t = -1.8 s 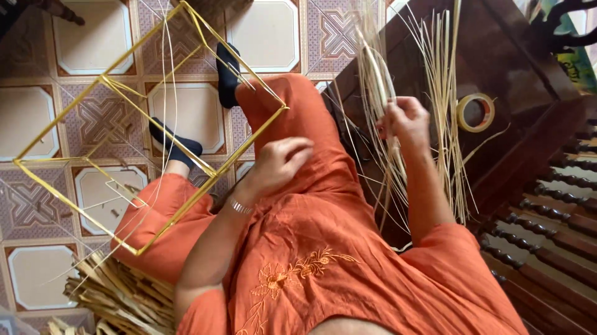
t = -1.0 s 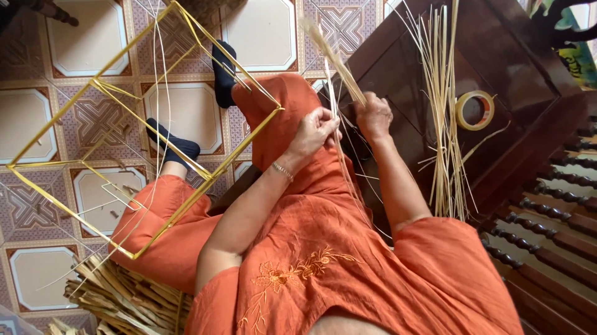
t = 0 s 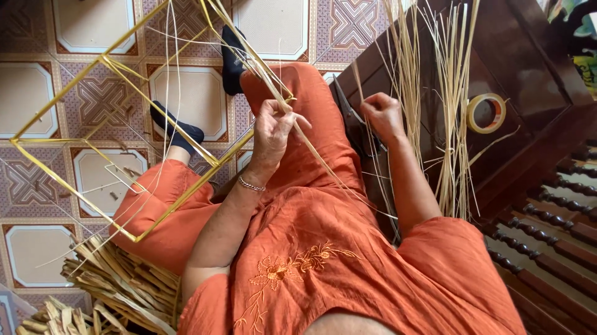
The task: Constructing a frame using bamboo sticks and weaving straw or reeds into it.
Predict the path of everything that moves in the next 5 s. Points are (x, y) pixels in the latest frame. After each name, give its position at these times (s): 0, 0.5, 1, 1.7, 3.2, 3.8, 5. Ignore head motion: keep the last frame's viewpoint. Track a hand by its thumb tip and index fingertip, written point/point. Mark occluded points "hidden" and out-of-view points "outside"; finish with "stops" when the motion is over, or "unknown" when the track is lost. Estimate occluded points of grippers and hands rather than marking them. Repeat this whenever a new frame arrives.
small bunch of thin reeds: (282, 102) (276, 99) (217, 100) (58, 130) outside (32, 110) (92, 166)
left hand: (291, 112)/(288, 108) (292, 99)/(292, 92) (220, 83)/(232, 87) (28, 111)/(47, 110) outside (25, 107)/(42, 92) (98, 181)/(113, 172)
right hand: (361, 108)/(362, 107) (299, 105)/(309, 93) (372, 166)/(372, 160) (277, 128)/(270, 83) (228, 121)/(214, 111) (221, 159)/(216, 147) outside

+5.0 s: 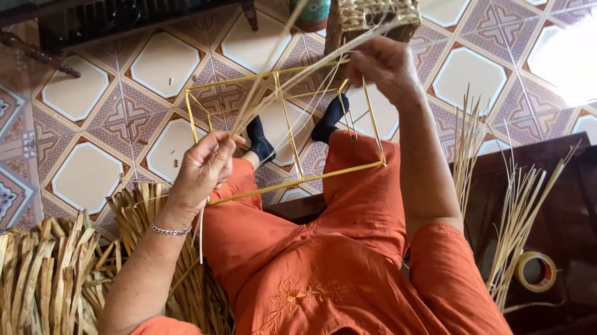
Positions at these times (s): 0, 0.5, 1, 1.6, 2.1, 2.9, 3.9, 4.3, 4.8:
large black scissors: (415, 209) (415, 209) (415, 209) (429, 215) (430, 216) (429, 235) (359, 150) (357, 151) (365, 150)
small bunch of thin reeds: (233, 135) (234, 135) (243, 135) (254, 134) (255, 134) (245, 142) (238, 155) stops
left hand: (233, 148)/(243, 147) (233, 144)/(238, 144) (240, 145)/(241, 140) (251, 141)/(252, 137) (251, 144)/(253, 139) (239, 147)/(243, 145) (232, 163)/(238, 162) (236, 166)/(240, 165) (234, 168)/(240, 166)
right hand: (359, 50)/(351, 51) (395, 56)/(396, 44) (414, 195)/(413, 196) (426, 230)/(437, 226) (433, 229)/(446, 226) (422, 257)/(445, 243) (394, 171)/(341, 152) (396, 163)/(354, 142) (391, 165)/(348, 153)

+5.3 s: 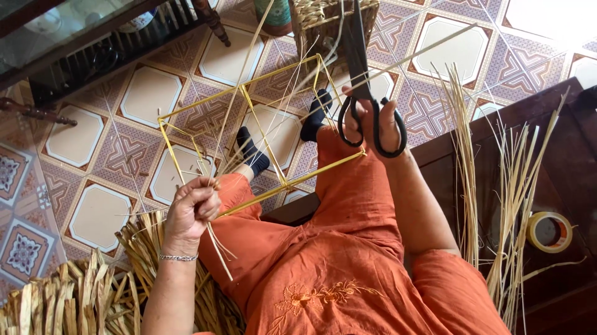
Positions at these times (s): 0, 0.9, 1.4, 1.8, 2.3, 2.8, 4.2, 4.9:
large black scissors: (362, 91) (377, 103) (405, 150) (422, 181) (418, 187) (418, 198) (418, 198) hidden
thick bundle of pale reeds: (469, 175) (469, 175) (469, 175) (469, 175) (469, 175) (479, 174) (443, 170) (417, 175)
small bunch of thin reeds: (215, 179) (210, 174) (233, 130) (250, 143) (249, 141) (247, 143) (287, 148) (339, 148)
left hand: (209, 188)/(215, 189) (201, 183)/(209, 183) (230, 143)/(228, 138) (252, 156)/(240, 147) (245, 149)/(245, 151) (246, 155)/(249, 158) (304, 160)/(314, 165) (350, 157)/(352, 160)
right hand: (398, 103)/(343, 90) (387, 116)/(367, 106) (400, 155)/(415, 141) (416, 202)/(435, 185) (419, 199)/(429, 196) (460, 185)/(467, 185) (449, 170)/(452, 167) (387, 176)/(387, 177)

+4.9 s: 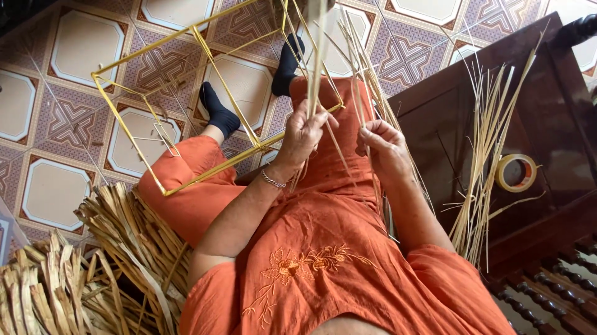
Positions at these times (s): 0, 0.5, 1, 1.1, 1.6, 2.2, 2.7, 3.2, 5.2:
thick bundle of pale reeds: (388, 119) (388, 119) (388, 119) (388, 119) (417, 111) (368, 83) (337, 128) stops
small bunch of thin reeds: (312, 104) (313, 108) (317, 110) (312, 110) (247, 98) (213, 98) (183, 121) (142, 134) hidden
left hand: (324, 113)/(326, 116) (330, 118)/(331, 122) (332, 121)/(335, 122) (328, 119)/(331, 123) (263, 93)/(268, 90) (230, 92)/(238, 90) (197, 104)/(210, 104) (159, 114)/(165, 99) unknown
right hand: (365, 130)/(365, 131) (356, 134)/(356, 135) (343, 138)/(342, 136) (358, 127)/(355, 130) (415, 126)/(418, 125) (359, 87)/(350, 93) (245, 102)/(239, 109) (180, 92)/(192, 91) outside

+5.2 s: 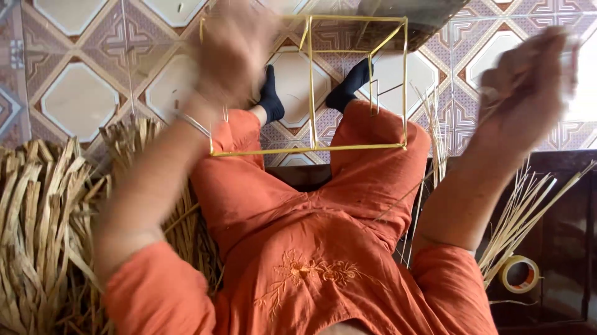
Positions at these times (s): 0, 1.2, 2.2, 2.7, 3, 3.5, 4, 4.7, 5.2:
single long reed strip: hidden (173, 61) (289, 103) (291, 115) (292, 121) (292, 125) (290, 128) (288, 129) (283, 129)
right hand: (571, 39)/(548, 43) (374, 21)/(360, 25) (305, 109)/(302, 97) (308, 113)/(307, 110) (308, 116)/(305, 115) (303, 124)/(299, 126) (298, 129)/(296, 130) (301, 128)/(294, 129) (294, 123)/(289, 127)

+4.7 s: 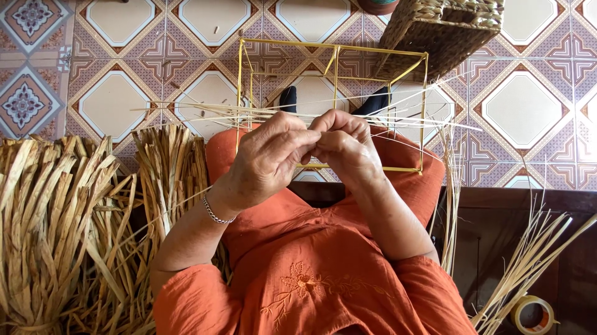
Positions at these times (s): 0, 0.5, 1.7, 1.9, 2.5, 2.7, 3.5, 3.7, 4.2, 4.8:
single long reed strip: (315, 136) (310, 135) (284, 139) (295, 132) (308, 136) (316, 141) (306, 225) (297, 264) (304, 217) (344, 129)
left hand: (313, 142)/(318, 131) (309, 143)/(307, 131) (278, 119)/(278, 115) (288, 132)/(278, 103) (300, 153)/(302, 147) (303, 155)/(305, 149) (292, 215)/(300, 209) (292, 271)/(296, 260) (279, 203)/(284, 185) (289, 121)/(267, 129)
right hand: (325, 137)/(319, 137) (320, 131)/(315, 135) (310, 133)/(306, 135) (322, 120)/(319, 121) (342, 107)/(338, 109) (363, 104)/(359, 103) (405, 161)/(401, 166) (438, 220)/(434, 224) (491, 163)/(478, 167) (501, 51)/(495, 54)

